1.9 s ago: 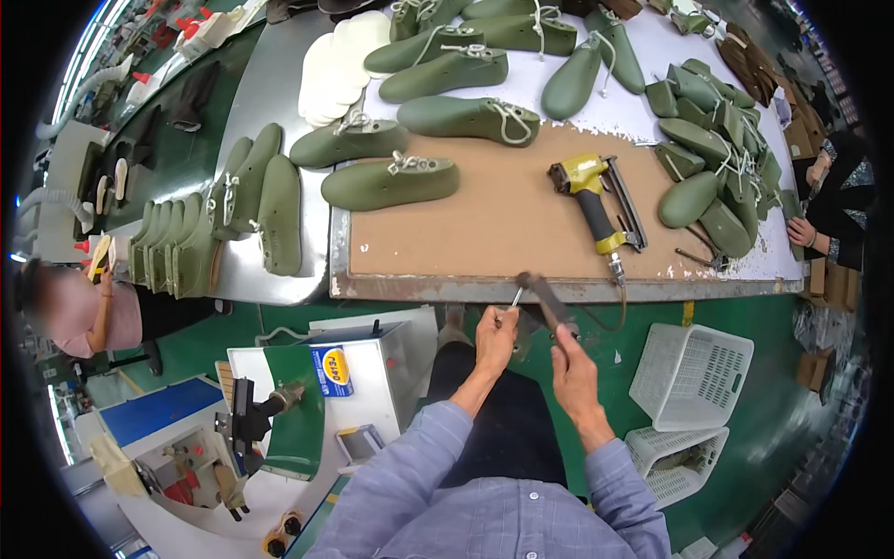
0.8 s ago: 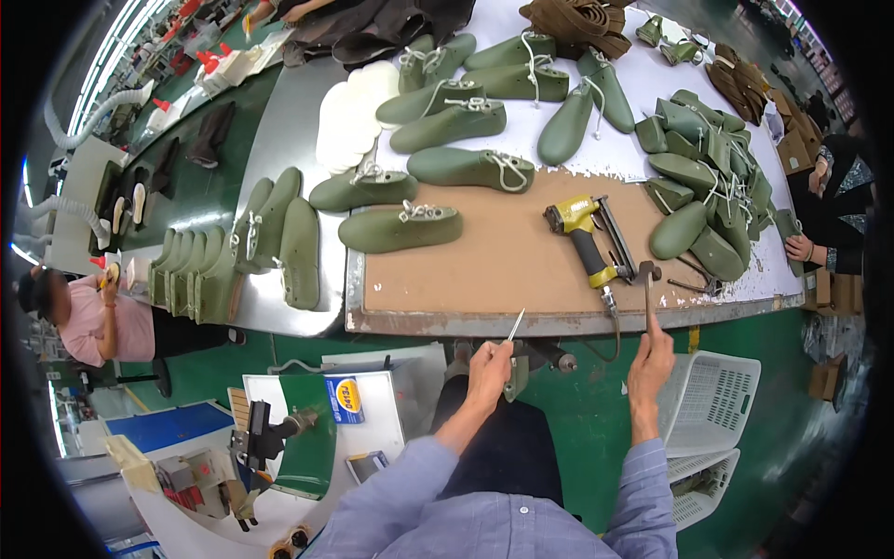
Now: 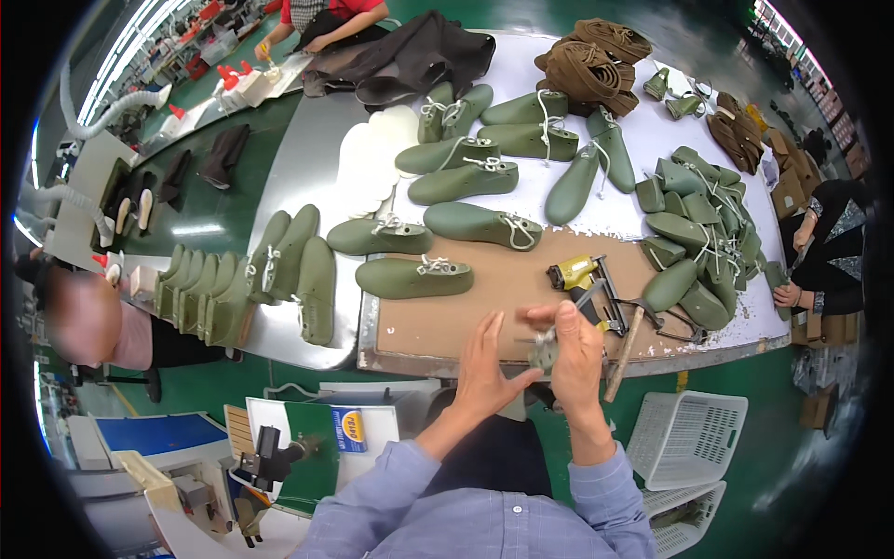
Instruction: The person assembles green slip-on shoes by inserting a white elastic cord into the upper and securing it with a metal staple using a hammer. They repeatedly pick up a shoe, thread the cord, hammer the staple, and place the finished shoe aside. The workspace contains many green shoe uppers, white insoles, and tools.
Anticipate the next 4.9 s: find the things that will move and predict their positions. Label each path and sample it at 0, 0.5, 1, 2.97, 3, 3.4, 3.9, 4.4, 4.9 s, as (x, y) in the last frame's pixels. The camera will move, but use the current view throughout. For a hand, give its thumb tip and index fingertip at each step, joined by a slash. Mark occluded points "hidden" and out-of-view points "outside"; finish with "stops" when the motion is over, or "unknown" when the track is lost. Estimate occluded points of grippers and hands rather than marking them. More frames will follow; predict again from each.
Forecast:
green shoe last with white cord: (545, 352) (554, 391) (488, 332) (477, 334) (475, 334) (485, 336) stops
left hand: (535, 370)/(507, 312) (556, 402)/(563, 355) (515, 358)/(518, 331) (509, 356)/(512, 329) (509, 357)/(513, 331) (510, 355)/(511, 326) (511, 351)/(510, 323) stops
right hand: (565, 304)/(531, 315) (695, 346)/(666, 366) (661, 315)/(621, 311) (526, 329)/(529, 330) (528, 328)/(531, 329) (556, 334)/(573, 318) (544, 353)/(544, 344) (532, 333)/(534, 330) (627, 368)/(649, 351)

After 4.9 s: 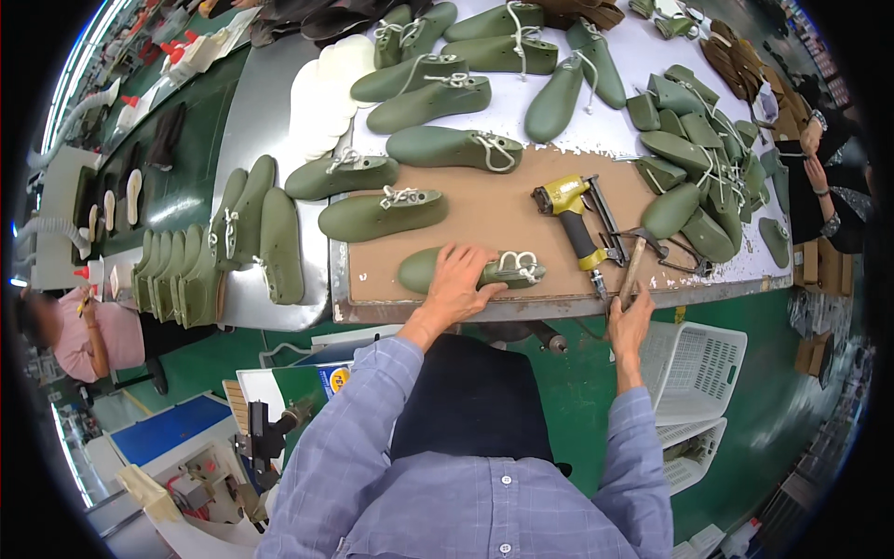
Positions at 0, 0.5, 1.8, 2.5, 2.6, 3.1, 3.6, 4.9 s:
wooden-handled hammer: (634, 268) (551, 294) (672, 291) stops
green shoe last with white cord: (468, 271) (461, 274) hidden hidden hidden hidden (353, 252) (353, 252)
blue-green shoe last with white cord: hidden hidden (672, 100) (672, 100) (672, 100) (611, 79) (561, 173) (483, 279)
left hand: (500, 286)/(496, 256) (495, 288)/(490, 259) (578, 148)/(585, 125) (606, 80)/(578, 69) (644, 81)/(625, 61) (620, 77)/(607, 79) (535, 163)/(568, 176) (520, 279)/(517, 242)
right hand: (626, 299)/(650, 280) (553, 341)/(562, 310) (569, 260)/(570, 236) (585, 259)/(588, 238) (586, 260)/(587, 238) (591, 252)/(595, 232) (555, 256)/(541, 259) (525, 277)/(527, 257)

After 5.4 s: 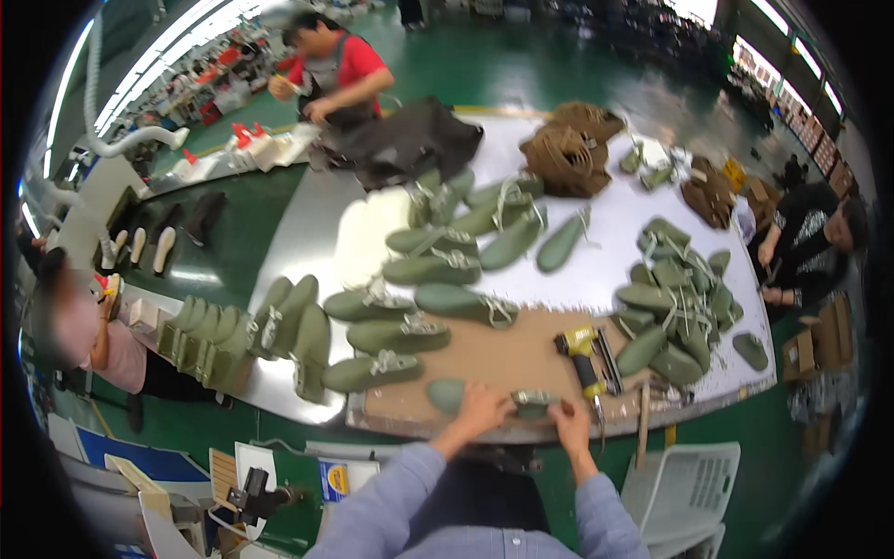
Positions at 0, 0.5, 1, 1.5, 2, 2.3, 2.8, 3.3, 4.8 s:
wooden-handled hammer: (644, 419) (644, 419) (644, 419) (644, 419) (644, 419) (644, 419) (644, 419) (644, 419) (574, 419)
blue-green shoe last with white cord: (489, 400) (483, 397) (486, 397) (482, 405) (480, 406) (484, 407) (488, 406) (481, 406) (468, 403)
left hand: (512, 407)/(508, 398) (506, 409)/(500, 405) (517, 402)/(498, 397) (512, 407)/(508, 383) (506, 420)/(508, 397) (500, 422)/(506, 394) (495, 422)/(503, 387) (499, 423)/(509, 393) (490, 411)/(487, 389)
right hand: (551, 407)/(560, 399) (515, 405)/(513, 398) (529, 412)/(536, 406) (526, 400)/(525, 389) (522, 411)/(530, 409) (526, 417)/(527, 399) (531, 411)/(531, 394) (524, 414)/(522, 397) (571, 450)/(585, 430)

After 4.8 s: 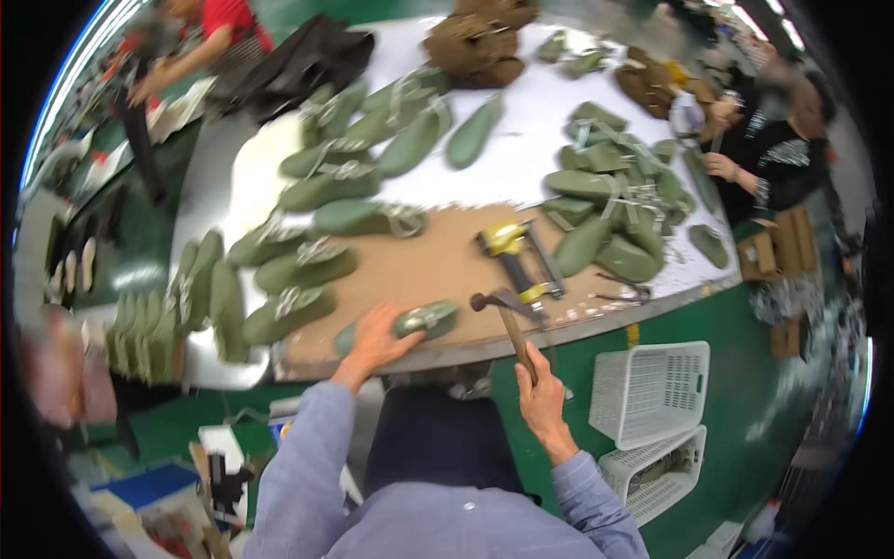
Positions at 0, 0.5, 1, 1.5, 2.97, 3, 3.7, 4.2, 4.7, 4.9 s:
wooden-handled hammer: (514, 333) (601, 304) (601, 308) stops
blue-green shoe last with white cord: (398, 328) (341, 310) stops
olive shoe last with white cord: (581, 246) (581, 246) (582, 251) (458, 268) (429, 332) (428, 330) (406, 300) (418, 341) (432, 336) (438, 325)
left hand: (419, 334)/(411, 310) (352, 312)/(334, 287) (390, 311)/(390, 290) (459, 294)/(465, 235) (407, 361)/(378, 333) (405, 361)/(378, 334) (458, 333)/(436, 286) (454, 338)/(463, 313) (445, 349)/(452, 306) (461, 340)/(451, 298)
right hand: (517, 369)/(529, 344) (594, 331)/(603, 316) (607, 210)/(602, 223) (466, 240)/(488, 261) (390, 322)/(399, 321) (388, 323)/(398, 321) (417, 276)/(380, 334) (603, 257)/(570, 267) (613, 255)/(570, 256) (511, 268)/(483, 268)

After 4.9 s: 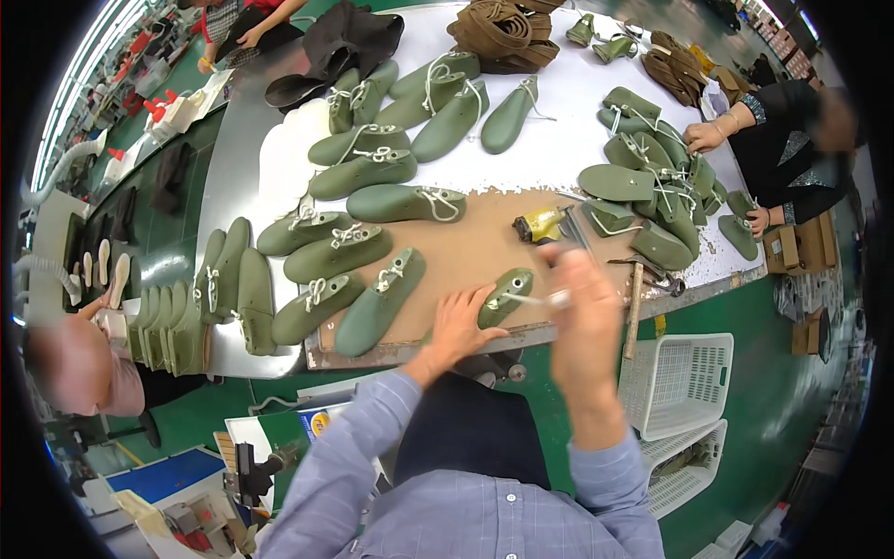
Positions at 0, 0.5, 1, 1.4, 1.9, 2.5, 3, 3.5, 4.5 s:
olive shoe last with white cord: (482, 313) (453, 323) (454, 326) (455, 326) (454, 328) (459, 334) (456, 333) (454, 335) (446, 333)
left hand: (501, 328)/(490, 285) (484, 340)/(475, 314) stops
right hand: (566, 257)/(537, 256) (579, 296)/(578, 292) (519, 317)/(526, 320) (510, 310)/(520, 313) (502, 310)/(511, 310) (497, 302)/(499, 299) (493, 304)/(499, 300) (508, 295)/(505, 286) (498, 326)/(500, 320)

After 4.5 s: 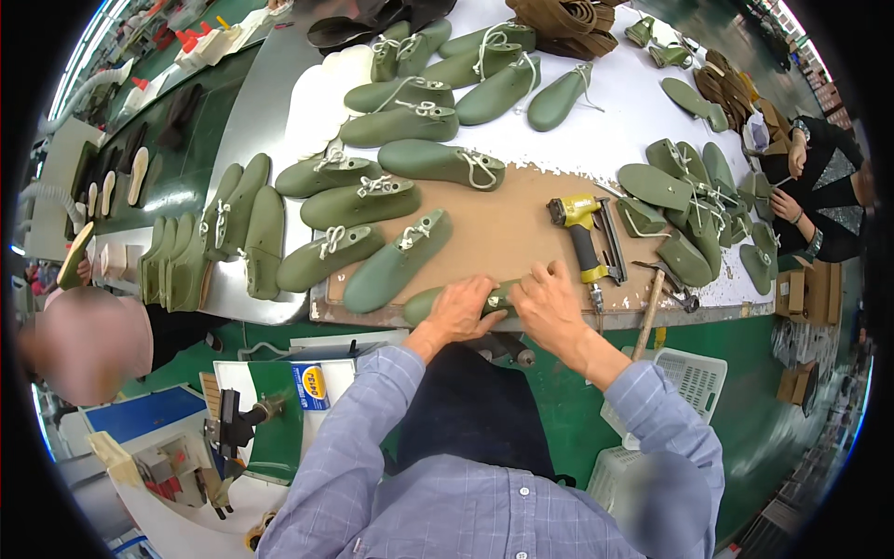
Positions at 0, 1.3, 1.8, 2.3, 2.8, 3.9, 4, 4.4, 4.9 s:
wooden-handled hammer: (651, 307) (665, 292) (649, 322) (565, 316) (569, 316) (656, 281) stops
olive shoe last with white cord: (465, 303) (481, 297) (485, 296) (480, 297) (473, 299) (451, 189) stops
olive two-piece shoe last with white cord: (654, 186) (654, 186) (654, 186) (654, 186) (654, 186) (654, 186) (654, 186) (646, 215) (586, 223)
left hand: (500, 314)/(492, 286) (490, 315)/(484, 286) (490, 310)/(487, 283) (490, 308)/(485, 280) (488, 314)/(479, 285) (587, 195)/(597, 149) (641, 208)/(660, 166) (669, 213)/(668, 204) (637, 200)/(641, 189)
right hand: (518, 305)/(520, 299) (628, 345)/(652, 313) (600, 365)/(619, 338) (553, 356)/(572, 327) (563, 353)/(580, 330) (616, 326)/(639, 315) (614, 327)/(639, 316) (607, 326)/(633, 319) (669, 232)/(684, 214)

